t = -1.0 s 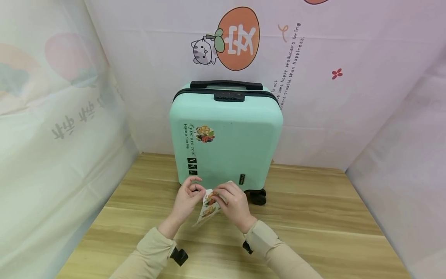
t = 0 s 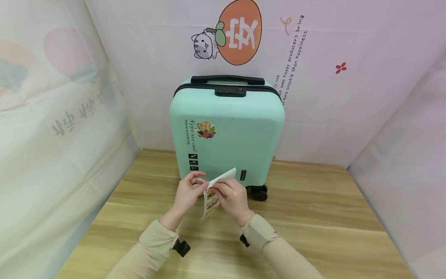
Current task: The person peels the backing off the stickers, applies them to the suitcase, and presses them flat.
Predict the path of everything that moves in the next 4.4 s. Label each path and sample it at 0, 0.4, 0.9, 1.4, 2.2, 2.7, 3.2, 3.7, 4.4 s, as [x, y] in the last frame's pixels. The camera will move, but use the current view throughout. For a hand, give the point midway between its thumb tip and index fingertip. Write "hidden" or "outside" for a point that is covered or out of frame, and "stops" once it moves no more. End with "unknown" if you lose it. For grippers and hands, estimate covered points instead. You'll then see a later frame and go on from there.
white sticker sheet: [213, 195] [215, 193] [215, 189] [208, 203] [199, 211] [196, 213] [199, 210] [208, 212] [232, 205]
floral sticker: [213, 192] [213, 192] [212, 194] [209, 208] [224, 193] [230, 177] [234, 169] [230, 171] [235, 168]
left hand: [211, 179] [211, 177] [210, 178] [204, 198] [187, 214] [180, 215] [186, 217] [205, 215] [229, 204]
right hand: [216, 188] [217, 189] [218, 193] [217, 206] [230, 194] [237, 175] [243, 165] [239, 167] [244, 165]

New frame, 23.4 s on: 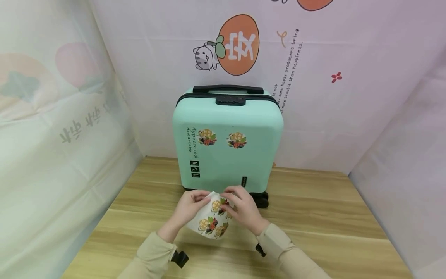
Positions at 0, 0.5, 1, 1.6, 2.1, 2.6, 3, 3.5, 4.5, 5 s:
white sticker sheet: [211, 216] [208, 217] [208, 218] [207, 217] [209, 217] [211, 210] [212, 206] [212, 203] [213, 202] [209, 210]

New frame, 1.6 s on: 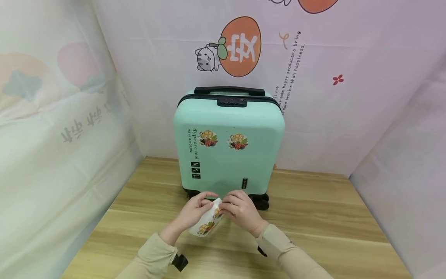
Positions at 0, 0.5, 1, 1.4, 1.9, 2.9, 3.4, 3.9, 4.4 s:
white sticker sheet: [208, 219] [209, 218] [211, 211] [212, 207] [212, 205] [214, 203] [209, 211] [210, 219] [213, 221]
floral sticker: [218, 212] [219, 213] [218, 209] [218, 206] [218, 203] [216, 203] [215, 207] [216, 214] [220, 215]
left hand: [220, 200] [221, 202] [221, 197] [221, 193] [220, 190] [220, 191] [215, 190] [212, 199] [210, 202]
right hand: [223, 210] [224, 211] [224, 205] [224, 202] [223, 201] [220, 200] [219, 203] [221, 211] [225, 216]

